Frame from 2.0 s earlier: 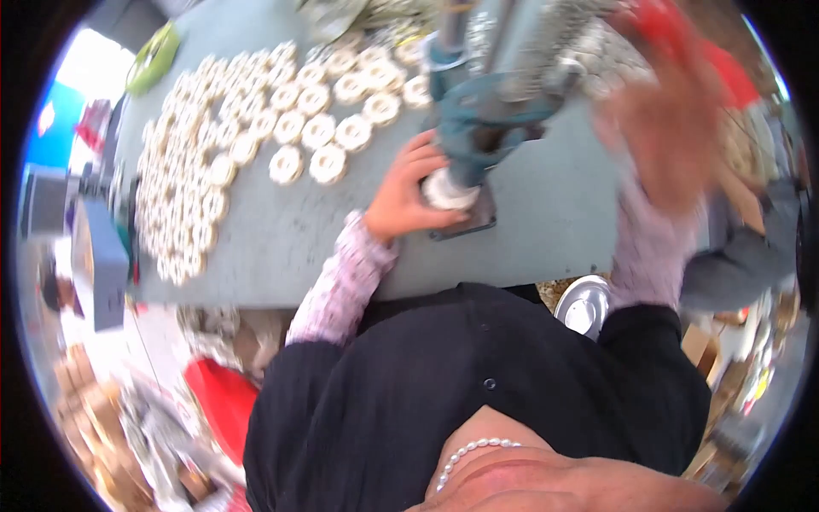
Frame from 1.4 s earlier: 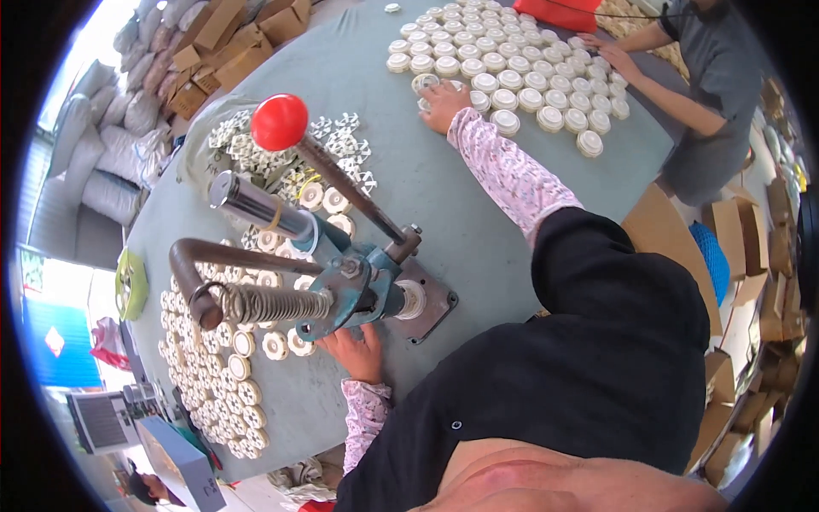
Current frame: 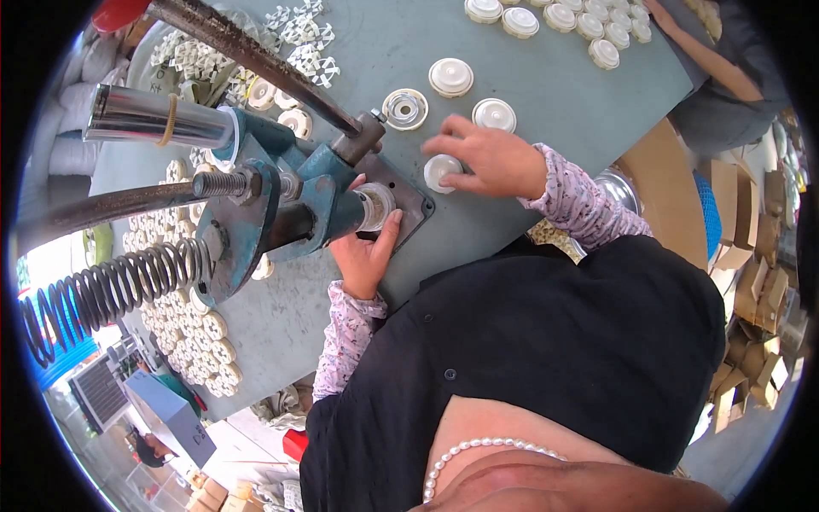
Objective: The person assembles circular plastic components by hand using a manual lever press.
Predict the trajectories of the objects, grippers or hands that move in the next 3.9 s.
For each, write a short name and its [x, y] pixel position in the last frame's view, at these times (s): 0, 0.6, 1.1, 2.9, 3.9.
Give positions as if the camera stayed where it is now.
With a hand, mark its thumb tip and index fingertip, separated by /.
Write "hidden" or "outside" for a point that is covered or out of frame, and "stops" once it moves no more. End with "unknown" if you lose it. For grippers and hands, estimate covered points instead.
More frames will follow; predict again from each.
round white plastic cap: [443, 173] [399, 108] [401, 125] [376, 201] [281, 224]
round white base with metal insert: [404, 109] [404, 109] [403, 132] [362, 214] [272, 238]
left hand: [398, 216]/[352, 176] [394, 221]/[365, 184] [391, 220]/[340, 171] [402, 213]/[353, 175] [306, 222]/[262, 214]
right hand: [450, 181]/[429, 148] [397, 124]/[393, 92] [397, 130]/[401, 99] unknown

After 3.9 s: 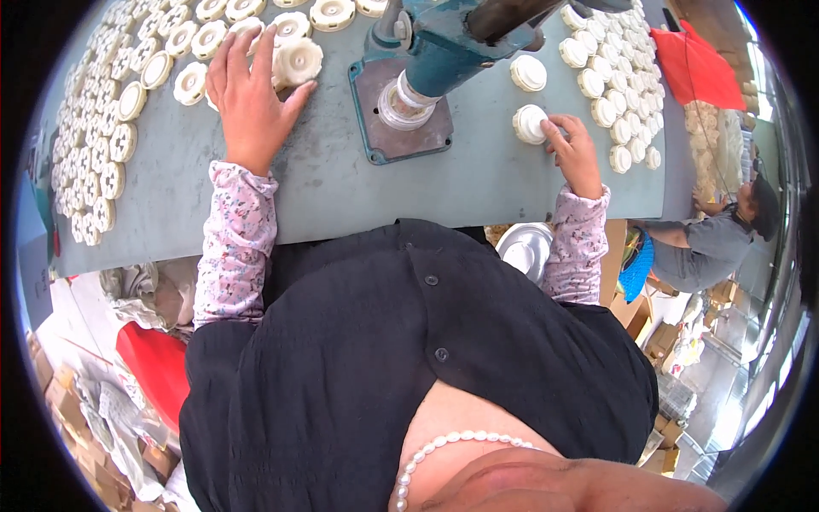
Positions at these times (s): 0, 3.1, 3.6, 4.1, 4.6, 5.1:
press lever with red knob: hidden [520, 129] outside outside hidden hidden
round white plastic component: [531, 124] [412, 101] [369, 99] [336, 74] [309, 55] [309, 55]
round white plastic component: [527, 73] [527, 73] [527, 73] [527, 73] [477, 134] [404, 101]
left hand: [318, 82]/[293, 38] [422, 136]/[410, 64] [377, 129]/[380, 75] [336, 84]/[321, 47] [412, 158]/[379, 68] [415, 133]/[402, 70]
right hand: [543, 123]/[545, 121] [491, 246]/[514, 223] [643, 51]/[615, 18] [497, 93]/[508, 76] [476, 152]/[484, 119] [440, 123]/[437, 101]

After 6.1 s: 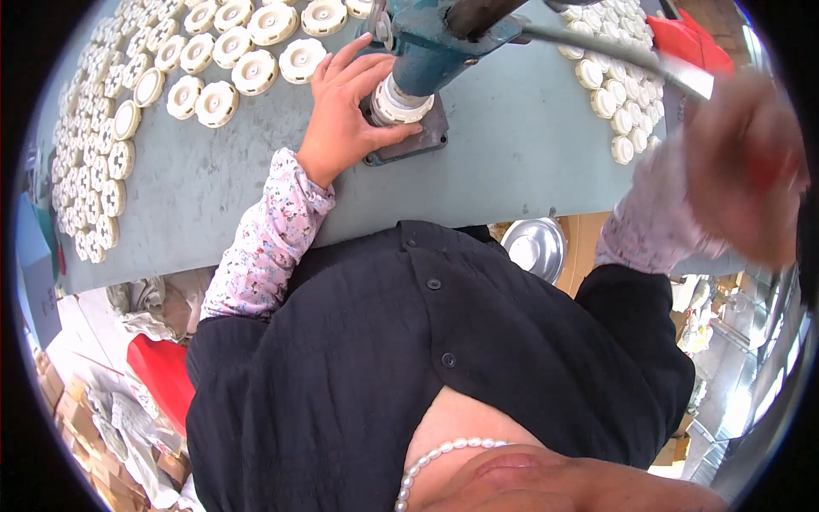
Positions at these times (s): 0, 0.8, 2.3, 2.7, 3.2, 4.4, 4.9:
press lever with red knob: [633, 58] outside hidden hidden [622, 14] outside outside
round white plastic component: [402, 102] [385, 79] [250, 66] stops
round white plastic component: hidden hidden [407, 105] [399, 99] [398, 101] [217, 142] [217, 142]
round white plastic component: hidden hidden hidden hidden hidden [549, 75] [463, 118]
left hand: [408, 129]/[401, 70] [395, 105]/[386, 47] [414, 155]/[401, 70] [420, 132]/[402, 70] [409, 131]/[405, 70] [388, 131]/[370, 54] [412, 154]/[395, 71]
right hand: [733, 166]/[722, 155] [549, 246]/[559, 247] [427, 134]/[417, 118] [659, 31]/[651, 22] unknown

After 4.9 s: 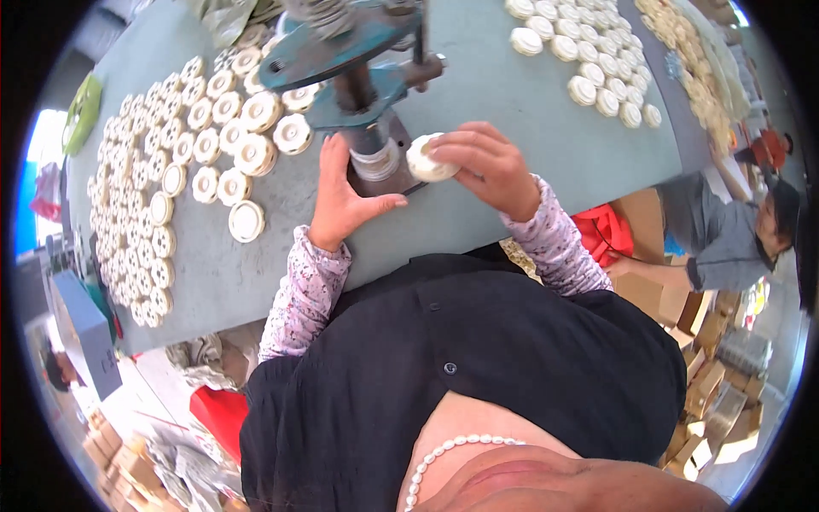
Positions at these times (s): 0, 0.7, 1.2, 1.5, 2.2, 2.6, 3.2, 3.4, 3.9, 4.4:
press lever with red knob: [420, 26] [410, 24] [389, 22] [413, 137] [393, 159] [461, 130] outside outside outside hidden
round white plastic component: [431, 157] [382, 148] [378, 150] [380, 148] [382, 148] [376, 153] [282, 166] [284, 172] stops
round white plastic component: [526, 41] [526, 41] [526, 41] [526, 41] [526, 41] [526, 41] [526, 41] [511, 39] [483, 87] [390, 181]
left hand: [404, 198]/[370, 130] [395, 173]/[371, 118] [378, 180]/[372, 127] [381, 181]/[380, 125] [398, 174]/[368, 123] [401, 177]/[354, 123] [307, 170]/[261, 137] [396, 174]/[360, 123] [396, 190]/[367, 137] [396, 205]/[377, 152]
right hand: [449, 163]/[435, 151] outside outside [618, 249]/[595, 196] [604, 281]/[578, 236] [430, 224]/[452, 218] [547, 52]/[566, 44] [507, 47]/[523, 30] [471, 106]/[474, 73] [407, 184]/[381, 181]

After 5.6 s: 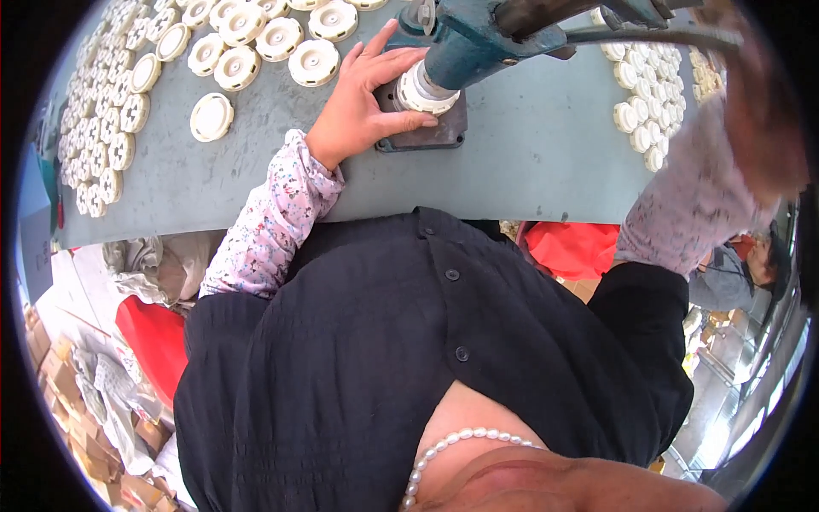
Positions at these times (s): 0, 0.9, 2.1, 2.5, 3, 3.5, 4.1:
press lever with red knob: hidden [720, 125] hidden hidden hidden hidden [544, 130]
round white plastic component: hidden hidden [557, 82] [479, 111] [435, 90] [425, 90] [428, 91]
left hand: [430, 124]/[434, 57] [427, 122]/[441, 66] [431, 101]/[427, 46] [443, 137]/[440, 62] [439, 123]/[437, 57] [419, 120]/[436, 64] [435, 121]/[441, 62]

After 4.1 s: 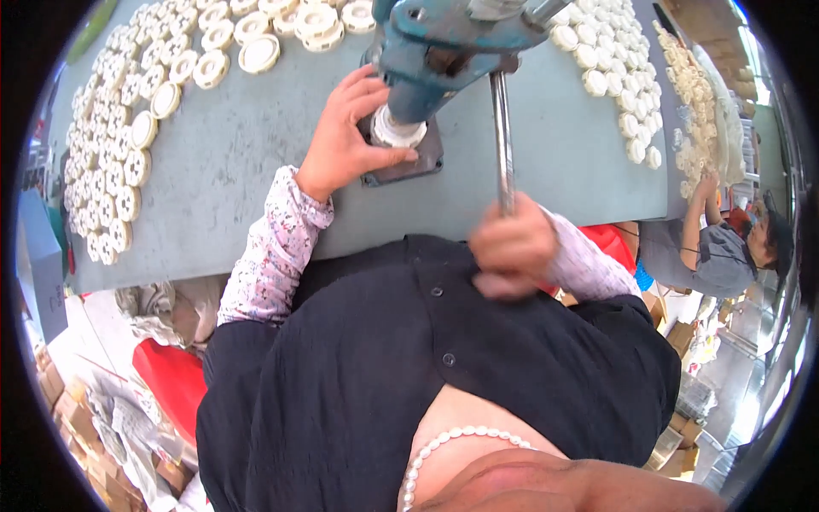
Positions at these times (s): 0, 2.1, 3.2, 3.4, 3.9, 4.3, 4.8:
press lever with red knob: [503, 147] [586, 100] outside outside outside hidden hidden
round white plastic component: [398, 128] [309, 62] [309, 62] [309, 62] [309, 62] [309, 62] hidden
round white plastic component: hidden [409, 122] [337, 102] [334, 95] [326, 76] stops
round white plastic component: hidden hidden hidden [582, 77] [530, 99] [416, 148] [406, 131]
left hand: [408, 156]/[403, 99] [403, 149]/[408, 92] [349, 129]/[334, 81] [324, 104]/[296, 59] [408, 152]/[394, 102] [427, 189]/[411, 112] [410, 164]/[411, 103]
right hand: [488, 290]/[507, 260] [763, 239]/[754, 224] [614, 61]/[615, 58] [580, 79]/[589, 77] [525, 110]/[531, 92] [434, 166]/[426, 153] outside

